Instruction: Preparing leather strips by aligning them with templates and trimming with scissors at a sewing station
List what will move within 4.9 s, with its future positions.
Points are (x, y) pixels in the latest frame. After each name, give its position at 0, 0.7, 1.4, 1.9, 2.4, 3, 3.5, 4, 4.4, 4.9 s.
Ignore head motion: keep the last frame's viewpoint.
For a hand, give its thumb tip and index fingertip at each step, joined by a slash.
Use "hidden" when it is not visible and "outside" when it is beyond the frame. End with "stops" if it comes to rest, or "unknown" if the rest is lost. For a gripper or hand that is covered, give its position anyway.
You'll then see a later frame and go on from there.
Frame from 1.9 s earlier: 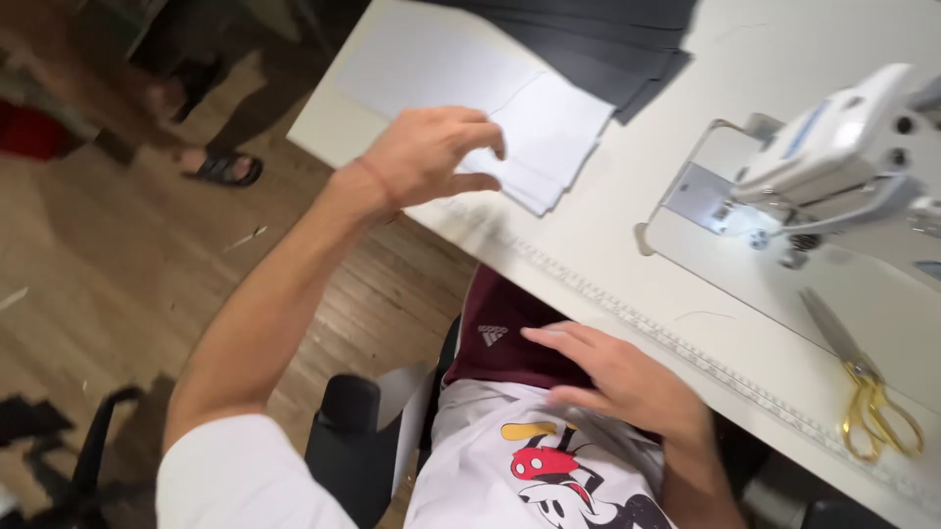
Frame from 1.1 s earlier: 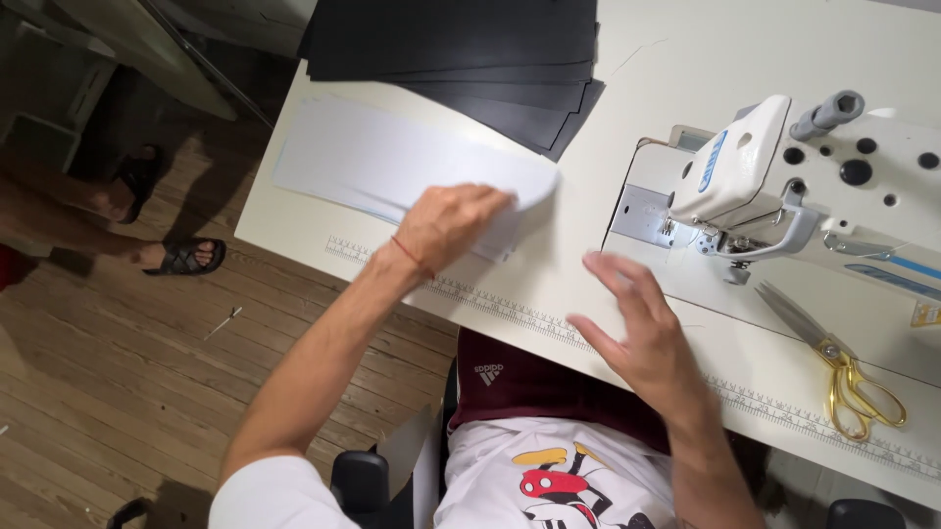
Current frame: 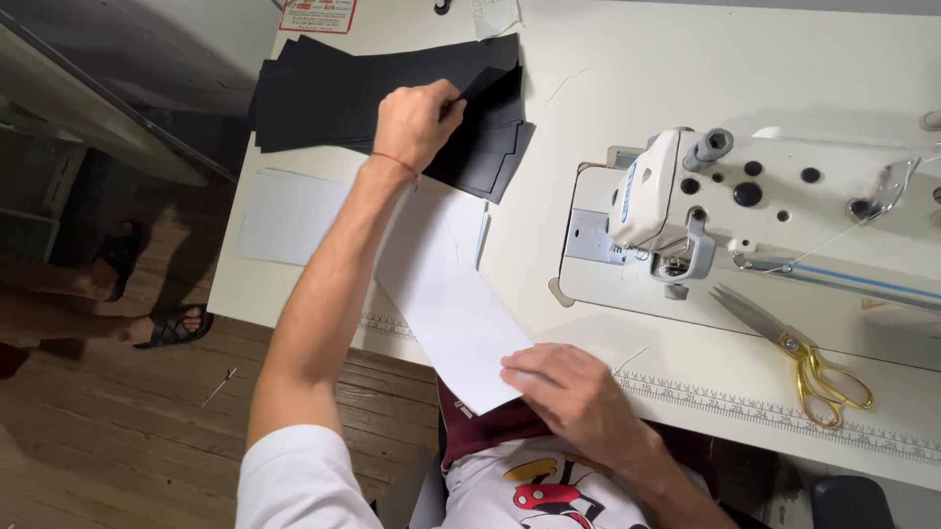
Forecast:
white template strip: (448, 306) (511, 301) (575, 294) (528, 302) (498, 263) (494, 319) (712, 497) (467, 378) (486, 314) (490, 285)
black leather strip: (368, 100) (366, 293) (437, 346) (514, 456) (551, 481) outside outside (455, 473) (481, 367) (489, 325)
left hand: (459, 104)/(449, 111) (453, 356)/(467, 329) (551, 391)/(538, 385) (517, 348)/(511, 320) (520, 343)/(478, 322) (530, 369)/(517, 357) (626, 463)/(638, 343) (469, 365)/(446, 330) (437, 303)/(449, 259) (525, 269)/(535, 220)
right hand: (512, 392)/(502, 377) (559, 300)/(520, 289) (579, 341)/(562, 288) (579, 358)/(604, 322) (708, 300)/(729, 341) (718, 339)/(771, 316) (790, 364)/(787, 370) (623, 361)/(609, 338) (620, 318)/(617, 326) (614, 286)/(612, 314)

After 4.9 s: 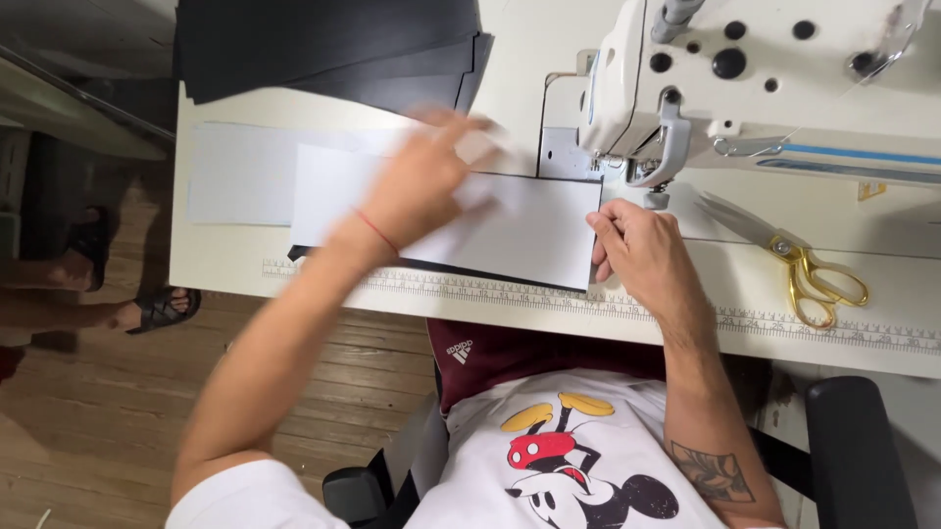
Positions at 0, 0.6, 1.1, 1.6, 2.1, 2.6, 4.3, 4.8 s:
white template strip: (456, 228) (438, 211) (443, 195) (443, 186) stops
black leather strip: (448, 270) (382, 260) (382, 243) (378, 232) (376, 233) (372, 233) (382, 235) (381, 232)
left hand: (496, 207)/(501, 151) (569, 289)/(580, 223) (572, 271)/(592, 199) (574, 261)/(592, 189) (575, 259)/(594, 180) (569, 255)/(591, 177) (578, 249)/(595, 172) (577, 250)/(595, 175)
right hand: (591, 215)/(591, 245) (579, 284)/(590, 257) (584, 275)/(589, 243) (584, 265)/(591, 235) (581, 266)/(593, 233) (575, 267)/(589, 234) unknown

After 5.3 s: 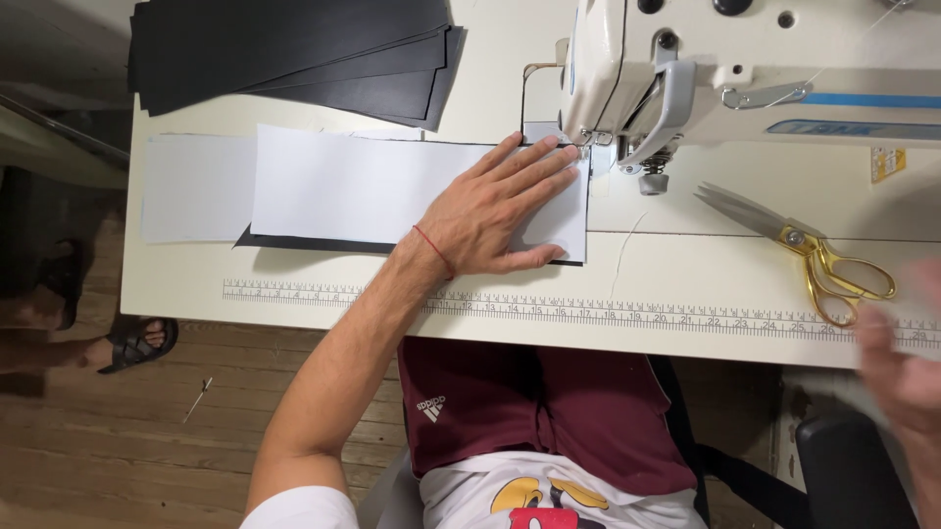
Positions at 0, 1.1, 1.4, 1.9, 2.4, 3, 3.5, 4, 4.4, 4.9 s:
white template strip: (416, 191) (418, 181) (416, 178) (421, 169) (426, 165) (426, 154) (427, 147) stops
black leather strip: (346, 245) (343, 239) (344, 236) (341, 227) (349, 224) (353, 209) (351, 204) stops
left hand: (563, 256)/(577, 170) (572, 247)/(579, 163) (574, 242)/(580, 159) (567, 230)/(576, 151) (582, 213)/(572, 146) (579, 203)/(569, 144) (580, 201)/(570, 148) (570, 191)/(578, 141) (557, 178)/(575, 137) (583, 196)/(583, 129)
right hand: (839, 309)/(854, 276) (583, 297)/(578, 249) (583, 289)/(575, 242) (584, 284)/(584, 232) (586, 280)/(588, 227) (591, 272)/(588, 213) (588, 273)/(586, 224) (591, 262)/(588, 217) (585, 267)/(588, 221) (583, 269)/(592, 214)

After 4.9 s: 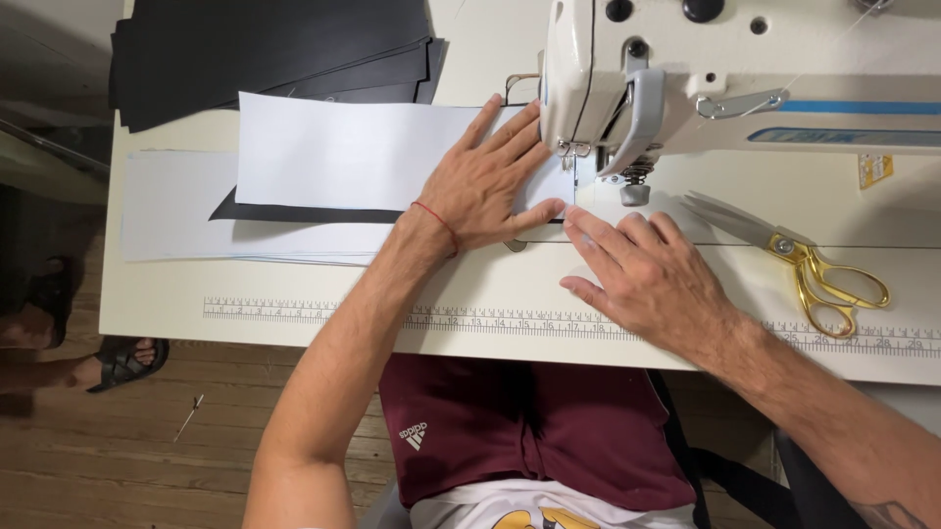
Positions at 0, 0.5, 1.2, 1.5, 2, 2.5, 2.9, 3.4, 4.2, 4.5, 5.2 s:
white template strip: (401, 154) (404, 153) (401, 141) (404, 143) (402, 135) (407, 133) (406, 127) (407, 120) (407, 110) stops
black leather strip: (326, 215) (328, 210) (326, 198) (329, 197) (324, 190) (328, 188) (327, 180) (331, 175) stops
left hand: (563, 205)/(563, 137) (563, 205)/(550, 145) (562, 195)/(562, 121) (564, 193)/(558, 142) (558, 185)/(557, 132) (559, 179)/(565, 119) (561, 172)/(565, 118) (565, 166)/(569, 109) (562, 158)/(568, 97) (560, 153)/(567, 92) (570, 153)/(549, 111)
right hand: (565, 279)/(573, 223) (565, 280)/(575, 219) (559, 276)/(575, 211) (560, 273)/(575, 204) (562, 270)/(577, 199) (562, 270)/(578, 196) (740, 287)/(766, 240) (921, 319)/(933, 362) unknown

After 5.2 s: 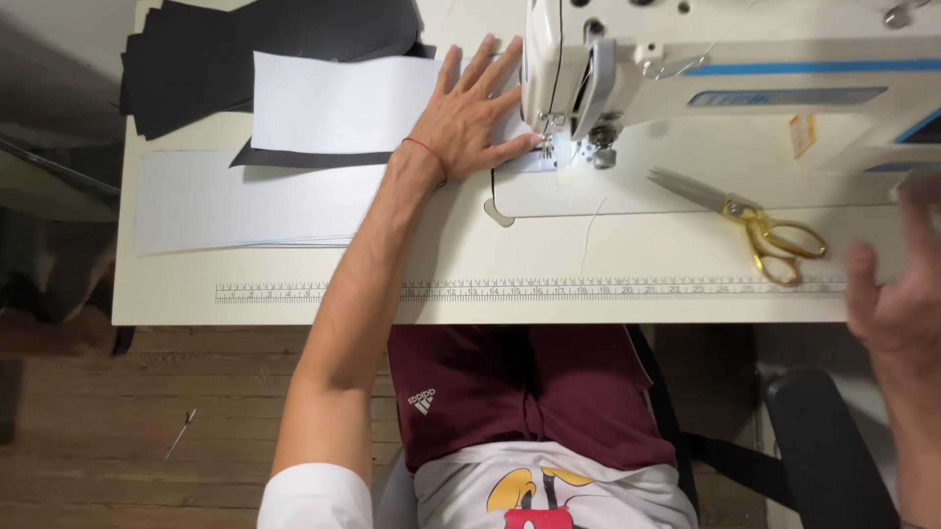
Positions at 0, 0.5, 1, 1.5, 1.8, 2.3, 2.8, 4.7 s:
white template strip: (390, 107) (369, 109) (411, 169) (377, 200) (378, 194) (378, 192) (369, 193) (383, 183)
black leather strip: (326, 159) (322, 162) (414, 208) (385, 220) (383, 215) (387, 220) (374, 235) (383, 220)
gold-handled scissors: (740, 213) (747, 205) (702, 251) (589, 224) (469, 194) (473, 148) (398, 154) hidden
left hand: (540, 137)/(521, 103) (529, 127)/(521, 48) (483, 59)/(475, 47) (378, 72)/(373, 64) (385, 61)/(384, 54) (387, 67)/(383, 62) (373, 45)/(364, 56) (284, 339)/(284, 262)
right hand: (857, 253)/(900, 197) (773, 272)/(777, 236) (752, 213)/(723, 247) unknown

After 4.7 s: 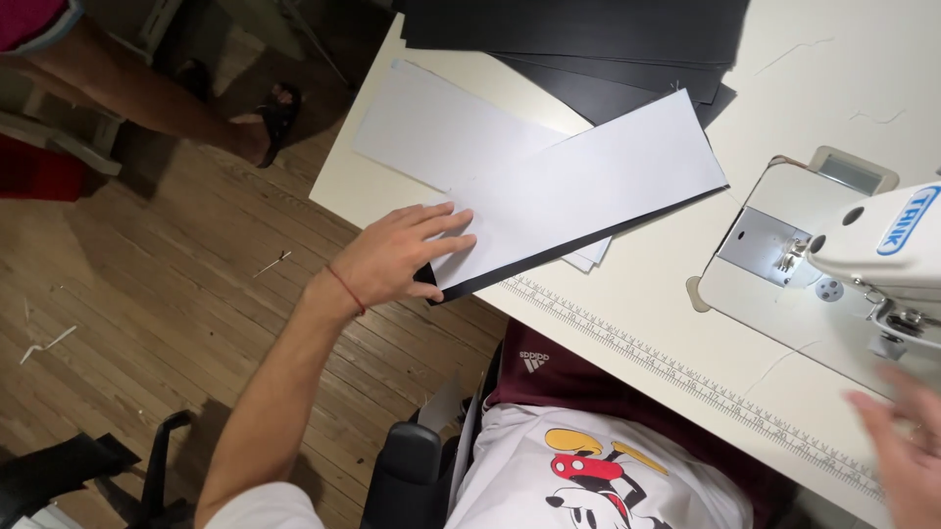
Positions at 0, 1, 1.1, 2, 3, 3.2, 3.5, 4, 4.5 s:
white template strip: (573, 191) (337, 162) (306, 169) (386, 194) stops
black leather strip: (573, 247) (659, 325) (646, 294) (602, 298) (597, 303) (665, 306) (596, 222) (591, 223) (602, 229)
white template strip: (448, 140) (448, 140) (448, 140) (479, 128) (476, 241) (475, 299) (657, 320) (633, 302) (631, 299)
left hand: (437, 299)/(473, 240) (156, 74)/(134, 69) (141, 88)/(116, 84) (592, 210)/(607, 169) unknown
right hand: (825, 388)/(847, 357) (548, 369)/(590, 328) (573, 367)/(603, 340) (708, 372)/(783, 328) (696, 369)/(747, 336) (740, 345)/(809, 332) (770, 340)/(804, 325) (755, 355)/(764, 329) (745, 352)/(747, 344)

